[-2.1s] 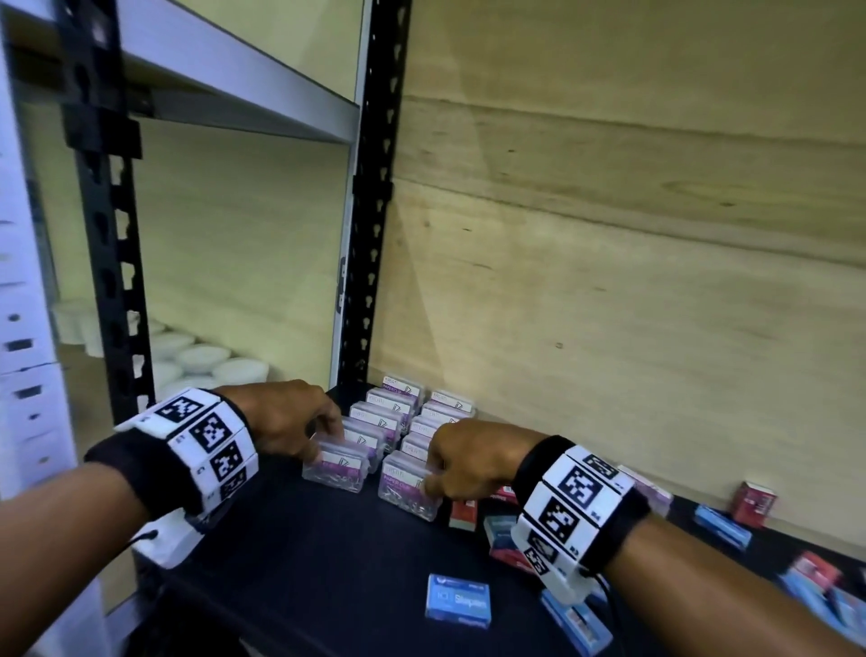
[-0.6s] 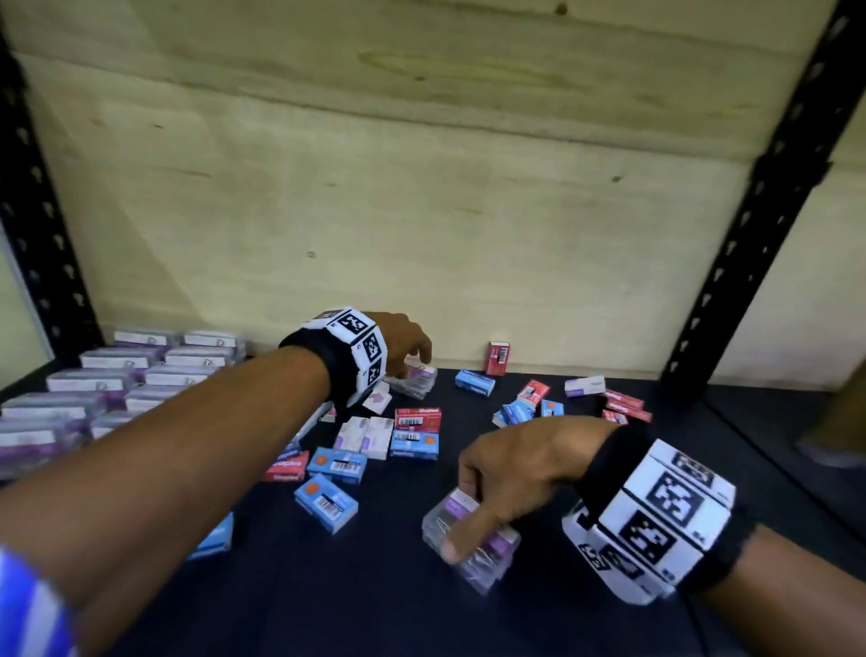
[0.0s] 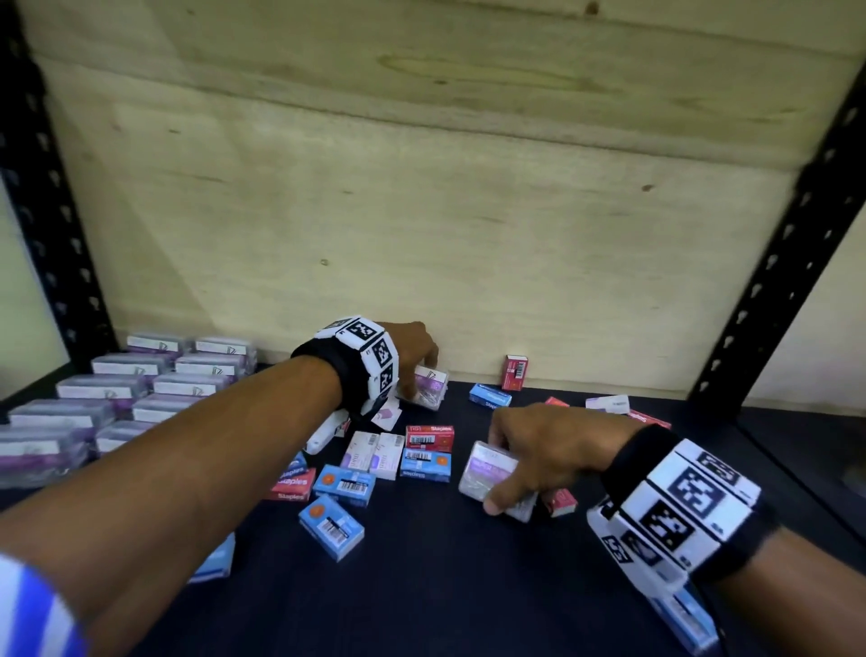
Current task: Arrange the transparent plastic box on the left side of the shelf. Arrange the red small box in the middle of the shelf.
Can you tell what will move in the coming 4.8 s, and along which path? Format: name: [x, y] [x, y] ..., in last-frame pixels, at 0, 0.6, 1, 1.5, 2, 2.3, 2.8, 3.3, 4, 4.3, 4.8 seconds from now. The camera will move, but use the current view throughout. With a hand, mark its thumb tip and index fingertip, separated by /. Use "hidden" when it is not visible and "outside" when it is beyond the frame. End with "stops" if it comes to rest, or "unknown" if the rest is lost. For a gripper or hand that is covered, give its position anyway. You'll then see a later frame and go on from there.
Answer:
clear plastic box with purple label: [428, 387] [403, 368] [169, 386] outside outside [122, 503] stops
clear plastic box with purple label: [497, 480] [477, 429] [250, 414] [85, 502] [87, 498] [84, 498] hidden hidden hidden hidden hidden
left hand: [414, 394]/[427, 365] [396, 355]/[410, 335] [143, 381]/[182, 351] outside outside [77, 423]/[104, 395] [448, 411]/[441, 398] [527, 444]/[539, 420] [459, 398]/[458, 384] [391, 393]/[395, 390] [351, 426]/[326, 409]
right hand: [486, 513]/[496, 464] [479, 435]/[468, 400] [255, 423]/[254, 378] [98, 508]/[107, 460] [94, 505]/[100, 451] [208, 452]/[218, 410] [559, 400]/[564, 385] [636, 440]/[627, 426] [628, 416]/[630, 407] [540, 397]/[542, 388] [441, 439]/[436, 422]

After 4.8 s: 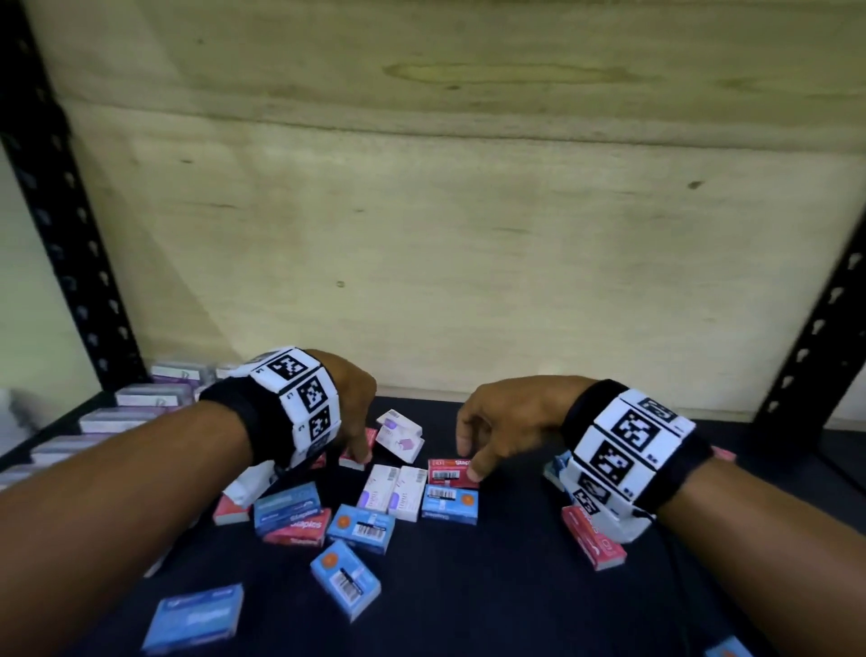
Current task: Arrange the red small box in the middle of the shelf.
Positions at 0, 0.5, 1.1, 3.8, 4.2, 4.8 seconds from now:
small red staples box: [357, 451] [363, 415] [347, 400] stops
small red staples box: [452, 473] [448, 426] [405, 398] [387, 394] [380, 392] [380, 392]
small red staples box: [302, 449] [302, 449] [302, 449] [302, 449] [291, 444] [322, 430]
left hand: [369, 458]/[342, 441] [350, 429]/[356, 409] [335, 393]/[356, 389] [320, 375]/[319, 369] [291, 456]/[296, 433] [319, 431]/[333, 420]
right hand: [464, 475]/[460, 454] [459, 424]/[462, 416] [418, 396]/[423, 390] [398, 391]/[412, 372] [374, 444]/[406, 435] [395, 450]/[379, 420]

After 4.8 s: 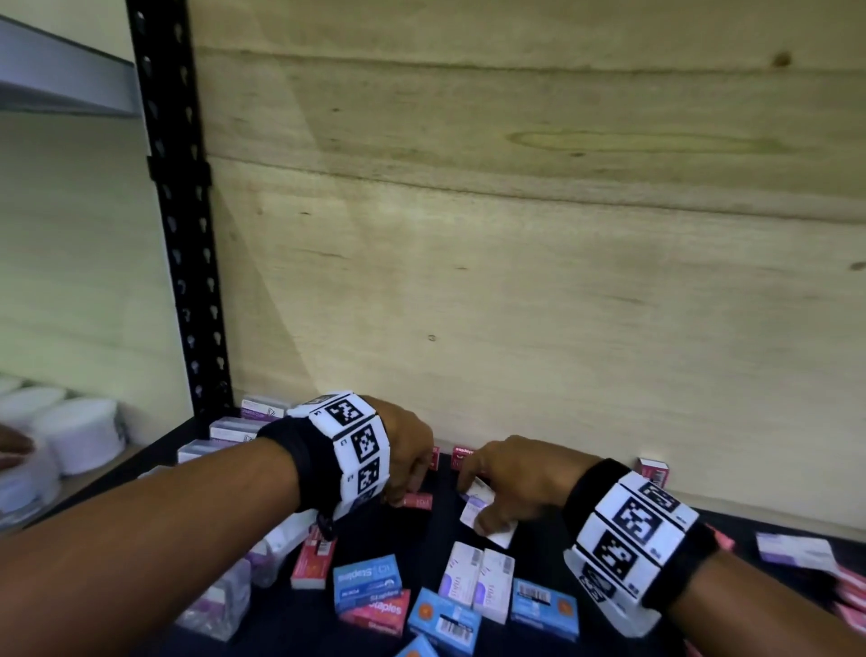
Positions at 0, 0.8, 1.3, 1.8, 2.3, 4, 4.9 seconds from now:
small red staples box: [413, 501] [417, 483] [352, 431] [294, 431] [333, 448] hidden hidden
small red staples box: [314, 559] [314, 559] [314, 559] [316, 555] [414, 497] [482, 484] [469, 487]
small white and purple box: [489, 523] [564, 537] stops
small white and purple box: [479, 493] [546, 506] hidden hidden hidden hidden hidden
left hand: [399, 493]/[411, 481] [400, 458]/[424, 464] [339, 413]/[354, 410] [266, 412]/[296, 416] [305, 429]/[338, 435] unknown
right hand: [478, 528]/[459, 487] [544, 536]/[526, 493] [380, 523]/[383, 490] [308, 612]/[338, 548] [415, 529]/[433, 495] [484, 488]/[501, 482] [470, 482]/[484, 470]

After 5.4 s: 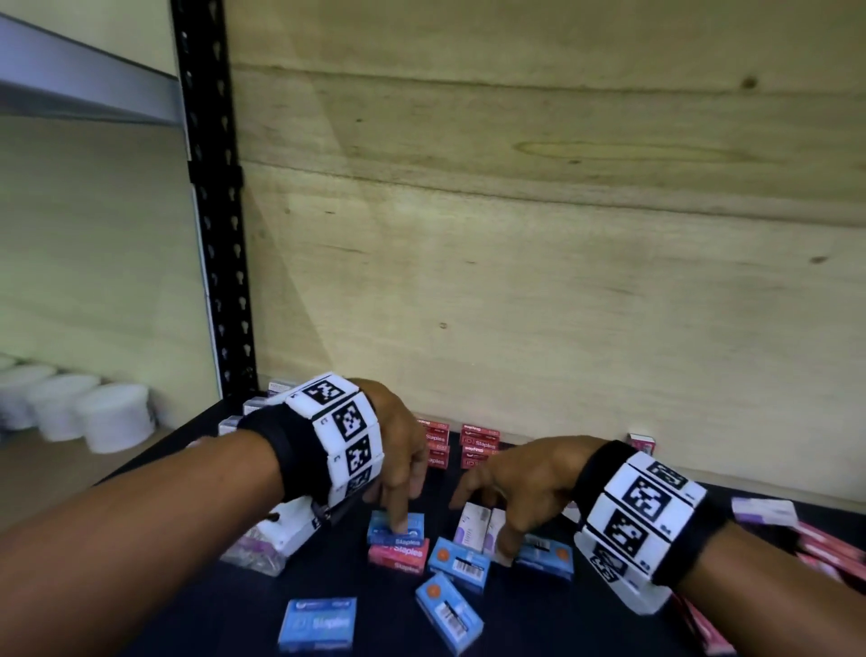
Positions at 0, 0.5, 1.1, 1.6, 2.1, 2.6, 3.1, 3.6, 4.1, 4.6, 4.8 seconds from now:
small white and purple box: [472, 527] [479, 512] [495, 486] [570, 483] [767, 529] [768, 542] stops
small white and purple box: [498, 535] [502, 522] [514, 505] [654, 494] outside outside stops
small red staples box: [828, 541] [828, 541] [828, 541] [828, 541] [828, 541] [828, 541] [820, 537] outside outside [827, 489] [767, 467]
small red staples box: [831, 557] [831, 557] [831, 557] [831, 557] [831, 557] [831, 557] [831, 557] [851, 566] [850, 552] [733, 476] [651, 465]
left hand: [401, 515]/[409, 491] [445, 533]/[421, 492] [484, 486]/[468, 503] [557, 477]/[542, 488] [753, 512]/[728, 511] [742, 520]/[741, 512] [792, 533]/[768, 515] [858, 569]/[841, 536] [851, 539]/[831, 539] [731, 459]/[716, 464] [651, 447]/[639, 450]
right hand: [504, 558]/[453, 507] [506, 554]/[468, 492] [508, 530]/[484, 467] [651, 505]/[657, 499] outside outside [839, 549]/[812, 519] outside outside [814, 457]/[849, 503] [762, 439]/[782, 474]

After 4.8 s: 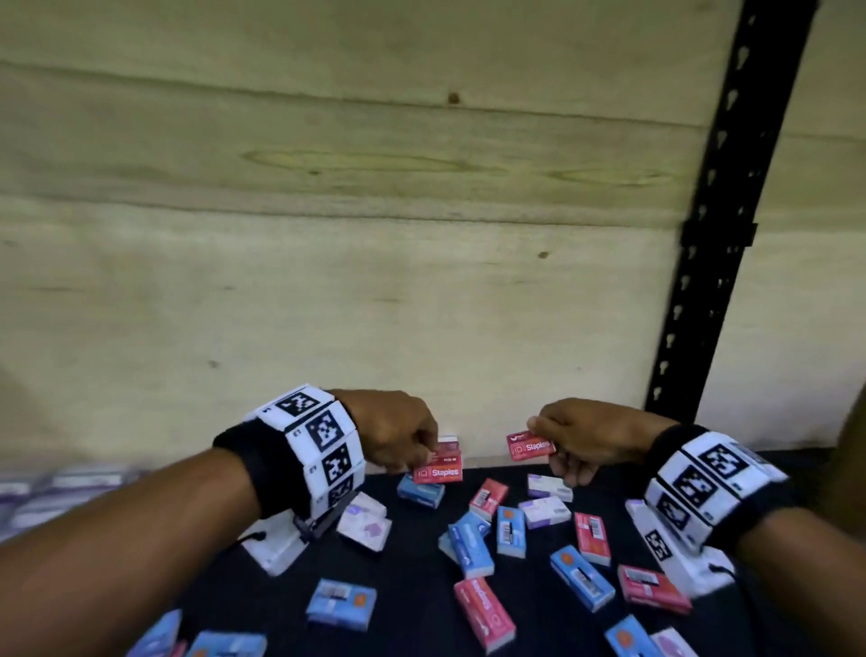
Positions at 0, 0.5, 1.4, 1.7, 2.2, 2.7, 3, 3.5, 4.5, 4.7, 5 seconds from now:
small red staples box: [530, 444] [326, 508] [276, 543] [274, 541] [264, 537] stops
small red staples box: [438, 469] [211, 528] [195, 557] [202, 559] [194, 554] [192, 552] [183, 560] stops
small blue staples box: [132, 646] [132, 646] [132, 646] [132, 646] [132, 646] [132, 646] [127, 648] [152, 634] outside stops
small blue box with orange sticker: [227, 645] [227, 645] [227, 645] [227, 645] [227, 645] [227, 645] [227, 645] [239, 631] outside stops
left hand: [431, 453]/[428, 457] [198, 518]/[210, 511] [165, 552]/[177, 532] [179, 547]/[192, 539] [169, 544]/[173, 550] [155, 548]/[175, 520] [123, 637]/[136, 604] outside/[151, 617] [257, 656]/[254, 619] outside/[160, 627] outside/[138, 647]
right hand: [527, 419]/[543, 447] [317, 490]/[339, 501] [278, 559]/[279, 537] [275, 526]/[267, 525] [266, 531]/[270, 530] [264, 538]/[285, 499] [211, 634]/[244, 603] outside/[258, 614] [404, 627]/[424, 591] [390, 594]/[411, 571] [409, 556]/[414, 555]

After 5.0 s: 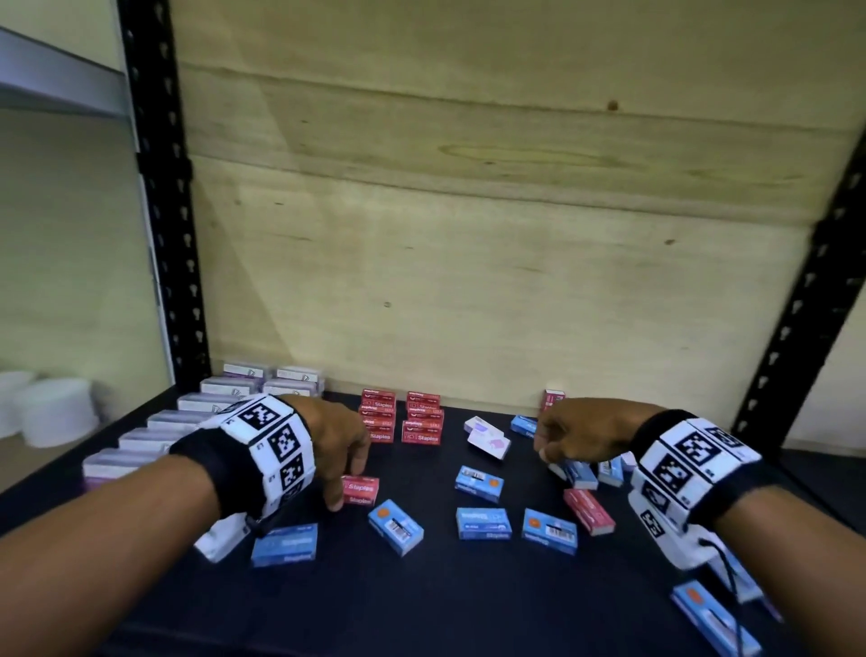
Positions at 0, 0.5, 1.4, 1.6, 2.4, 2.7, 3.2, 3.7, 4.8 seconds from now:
small red staples box: [357, 490] [375, 483] [365, 461] [367, 457] [371, 449] [372, 447] [374, 446] hidden hidden
small red staples box: [589, 511] [588, 511] [456, 444] [436, 450] [421, 451] stops
left hand: [339, 509]/[356, 473] [356, 500]/[371, 469] [347, 459]/[352, 449] [349, 458]/[353, 445] [358, 446]/[356, 433] [357, 445]/[352, 431] [363, 448]/[360, 416] [497, 409]/[497, 391] [535, 400]/[544, 390]
right hand: [539, 456]/[542, 457] [595, 530]/[605, 513] [454, 446]/[450, 440] [429, 450]/[428, 442] [432, 447]/[438, 442] [429, 452]/[436, 443] [438, 463]/[437, 442] [614, 439]/[608, 433] [603, 449]/[589, 435]

